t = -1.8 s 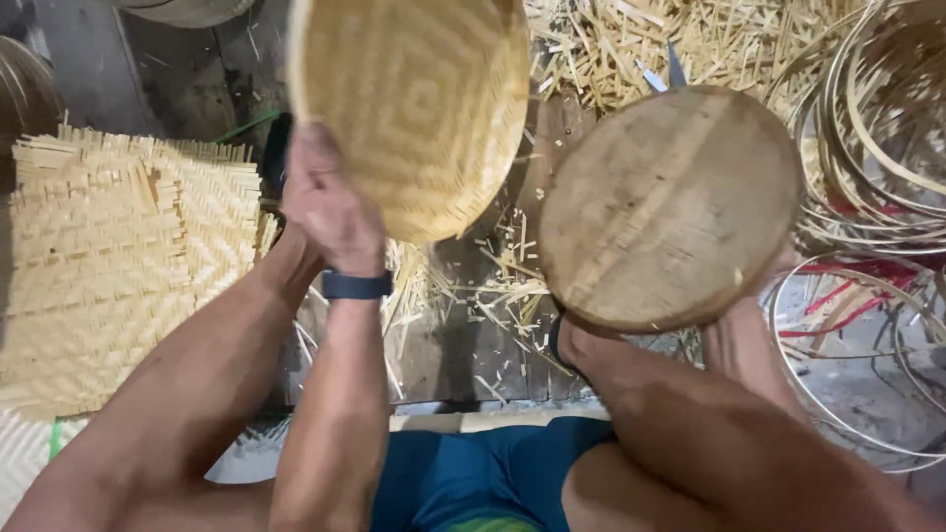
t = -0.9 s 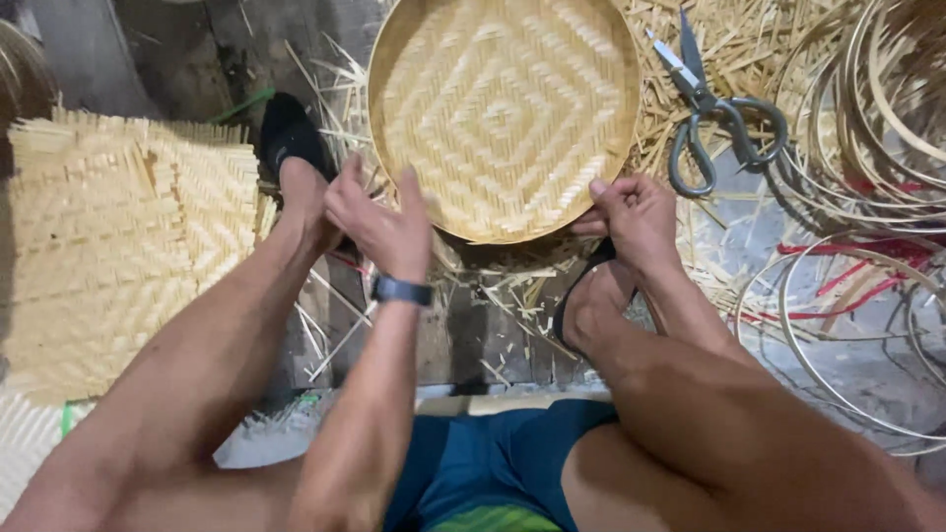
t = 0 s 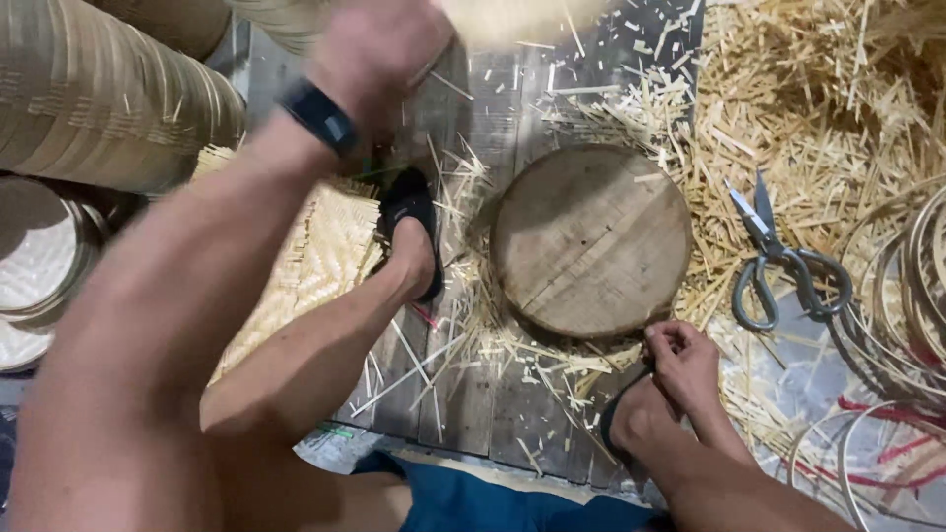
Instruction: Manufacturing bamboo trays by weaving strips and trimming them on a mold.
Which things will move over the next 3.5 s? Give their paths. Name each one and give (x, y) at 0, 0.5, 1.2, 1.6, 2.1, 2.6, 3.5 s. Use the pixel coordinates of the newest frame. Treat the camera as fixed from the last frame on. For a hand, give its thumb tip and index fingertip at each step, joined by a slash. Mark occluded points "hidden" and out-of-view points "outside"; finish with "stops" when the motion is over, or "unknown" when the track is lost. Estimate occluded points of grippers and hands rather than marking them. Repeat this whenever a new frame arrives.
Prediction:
woven bamboo mat: (281, 281) (281, 281) (281, 281) (281, 281) (221, 220) (586, 243) (604, 216)
left hand: (443, 104)/(464, 85) (350, 41)/(356, 12) (284, 44)/(267, 18) (368, 282)/(359, 261) (179, 262)/(178, 257) (532, 372)/(545, 364) (509, 241)/(491, 231)
right hand: (652, 332)/(651, 333) (651, 336)/(653, 338) (652, 335)/(654, 341) (638, 309)/(630, 321) (653, 318)/(643, 322) (736, 271)/(714, 275) (584, 289)/(588, 241)

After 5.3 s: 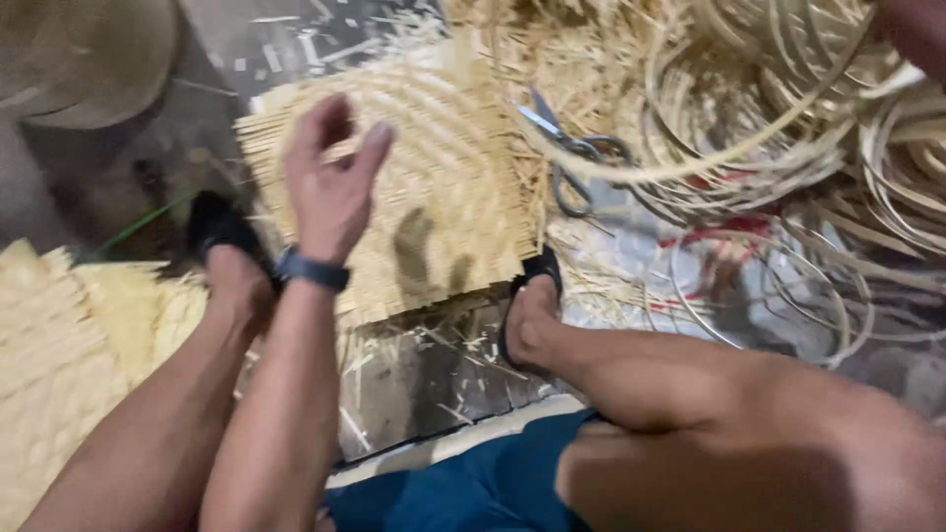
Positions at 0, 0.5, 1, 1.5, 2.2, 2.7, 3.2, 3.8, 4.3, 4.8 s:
woven bamboo mat: (392, 185) (392, 185) (392, 185) (392, 185) (392, 185) (392, 185) (405, 194) (400, 194) (402, 202) (390, 201)
bamboo hoop: hidden (414, 108) (350, 190) (383, 187) (393, 195) (394, 197) (404, 191) (399, 191) (402, 201) (390, 201)
left hand: (379, 130)/(338, 99) (277, 178)/(243, 162) (197, 191)/(225, 186) (283, 216)/(266, 199) (294, 222)/(284, 214) (294, 221)/(286, 215) unknown

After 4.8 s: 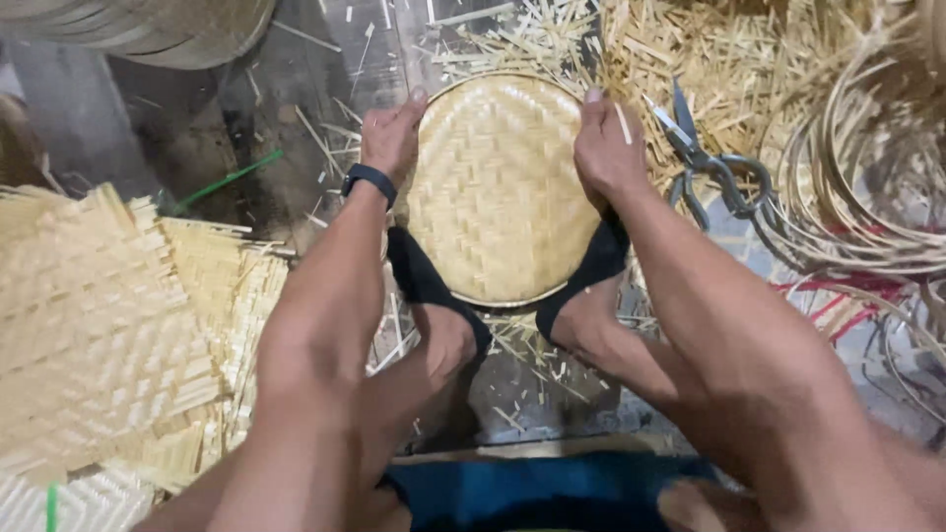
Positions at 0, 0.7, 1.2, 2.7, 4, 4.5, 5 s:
round wooden mold: hidden (491, 205) (536, 195) (490, 198) (508, 205) stops
woven bamboo mat: (500, 189) (494, 197) (544, 200) (498, 95) (560, 310) (511, 115) (416, 168)
bamboo hoop: (500, 189) (490, 195) (536, 195) (490, 198) (508, 208) stops
large metal scissors: (701, 163) (701, 163) (701, 163) (755, 139) (633, 156) (646, 161) (639, 155)
left hand: (421, 101)/(419, 131) (357, 179)/(389, 181) (360, 154)/(414, 163) (559, 223)/(511, 164) (521, 276)/(558, 214) (566, 247)/(526, 180) (550, 276)/(539, 196)
right hand: (602, 94)/(604, 116) (614, 166)/(586, 170) (689, 166)/(636, 176) (721, 185)/(730, 183) (645, 176)/(670, 156) (662, 184)/(676, 163) (646, 177)/(673, 153)

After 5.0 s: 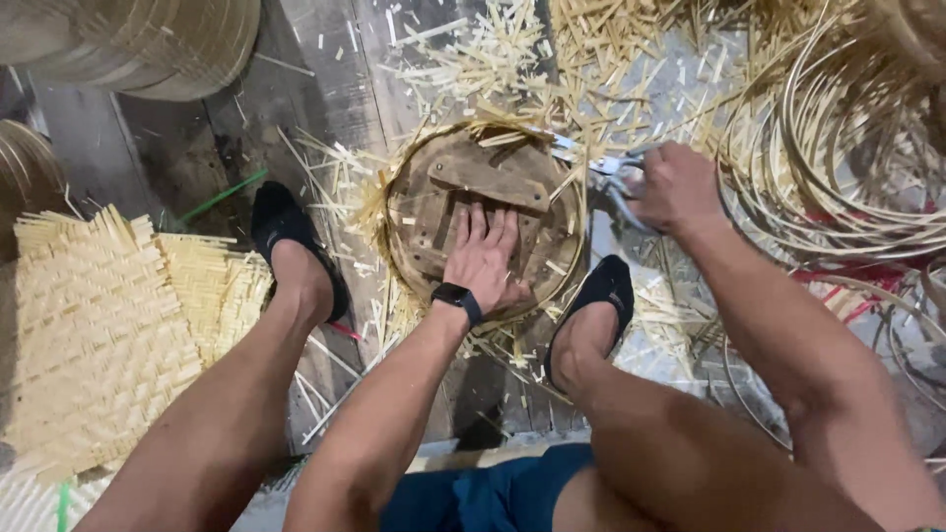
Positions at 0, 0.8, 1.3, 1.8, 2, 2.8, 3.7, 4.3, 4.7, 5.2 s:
round wooden mold: (483, 219) (468, 227) (468, 226) (475, 218) (466, 217) (462, 210) (474, 224) (472, 235) (473, 234) (483, 247)
woven bamboo mat: (381, 192) (410, 136) (458, 126) (429, 134) (399, 136) (475, 101) hidden hidden hidden hidden
bamboo hoop: (483, 222) (466, 227) (466, 225) (473, 221) (464, 217) (460, 210) (472, 224) (470, 234) (472, 233) (475, 243)
large metal scissors: (606, 166) (607, 184) (583, 176) (577, 156) (591, 162) (596, 165) (589, 151) (578, 162) (635, 140) (666, 139)
left hand: (525, 288)/(508, 211) (531, 247)/(477, 186) (527, 255)/(489, 180) (510, 288)/(518, 202) (496, 293)/(520, 212) (529, 264)/(485, 201) (470, 308)/(504, 241) (458, 291)/(497, 266) (448, 303)/(489, 278) (536, 166)/(521, 156)
right hand: (616, 186)/(642, 161) (612, 197)/(637, 183) (592, 199)/(623, 172) (594, 185)/(624, 164) (587, 190)/(624, 165) (617, 188)/(636, 175) (592, 180)/(636, 152) (586, 190)/(625, 157) (628, 183)/(662, 168) (565, 245)/(569, 246)

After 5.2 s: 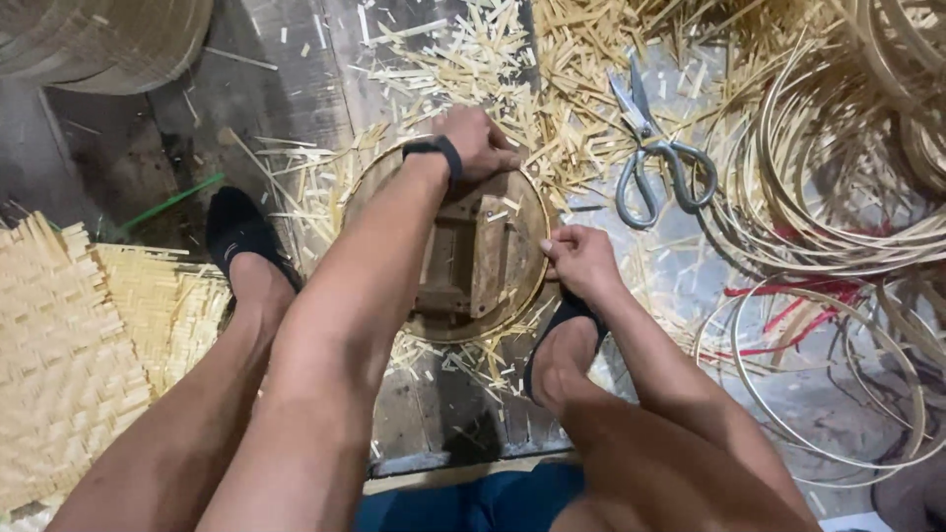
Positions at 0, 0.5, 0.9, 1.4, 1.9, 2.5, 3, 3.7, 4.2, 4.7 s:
round wooden mold: (458, 244) (450, 235) (452, 220) (458, 200) (498, 193) (535, 223) (497, 216) (445, 206) stops
woven bamboo mat: hidden hidden hidden hidden (484, 141) (343, 125) (434, 174) hidden hidden hidden
bamboo hoop: (451, 241) (451, 234) (456, 217) (462, 195) (484, 146) (343, 125) (434, 174) hidden hidden hidden
left hand: (516, 162)/(499, 150) (409, 145)/(392, 153) (368, 184)/(360, 190) (402, 272)/(389, 278) (449, 237)/(408, 206) (166, 82)/(206, 142) (359, 126)/(340, 90) unknown
right hand: (543, 243)/(547, 244) (538, 263)/(544, 265) (550, 246)/(553, 238) (548, 252)/(556, 249) (542, 163)/(510, 167) (596, 225)/(555, 203) (559, 268)/(551, 270) (552, 272)/(554, 278) (558, 277)/(557, 273) (560, 272)/(560, 269)

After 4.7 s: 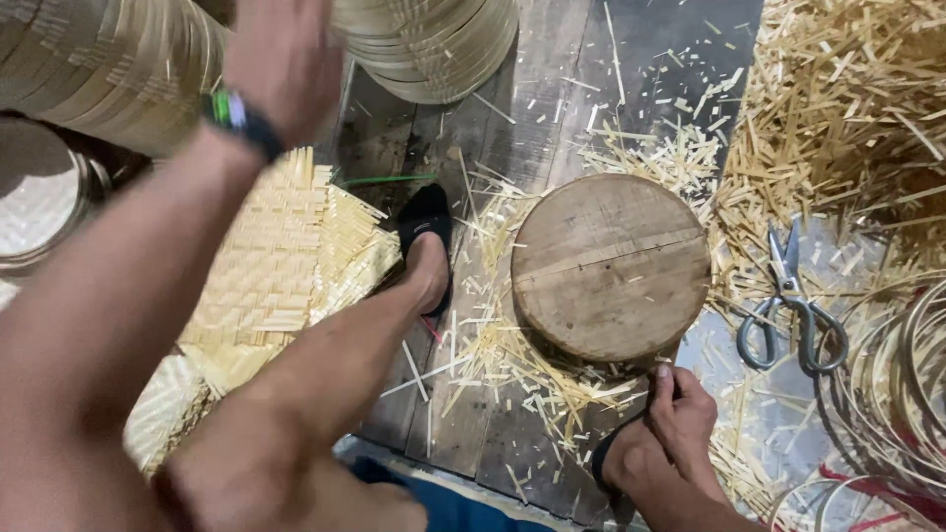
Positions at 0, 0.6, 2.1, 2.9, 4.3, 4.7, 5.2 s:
woven bamboo mat: (259, 251) (216, 239) (618, 274) (649, 260) (604, 273) stops
bamboo hoop: hidden hidden hidden hidden outside (792, 282) (684, 246)
left hand: (329, 41)/(327, 2) (318, 283)/(259, 257) (546, 381)/(545, 368) (547, 282)/(548, 275) (530, 234)/(483, 187) (577, 136)/(596, 145) (639, 344)/(640, 342)
right hand: (662, 370)/(660, 370) (660, 368)/(657, 369) (695, 329)/(694, 322) (600, 324)/(617, 281) outside outside/(911, 434) outside/(858, 243)

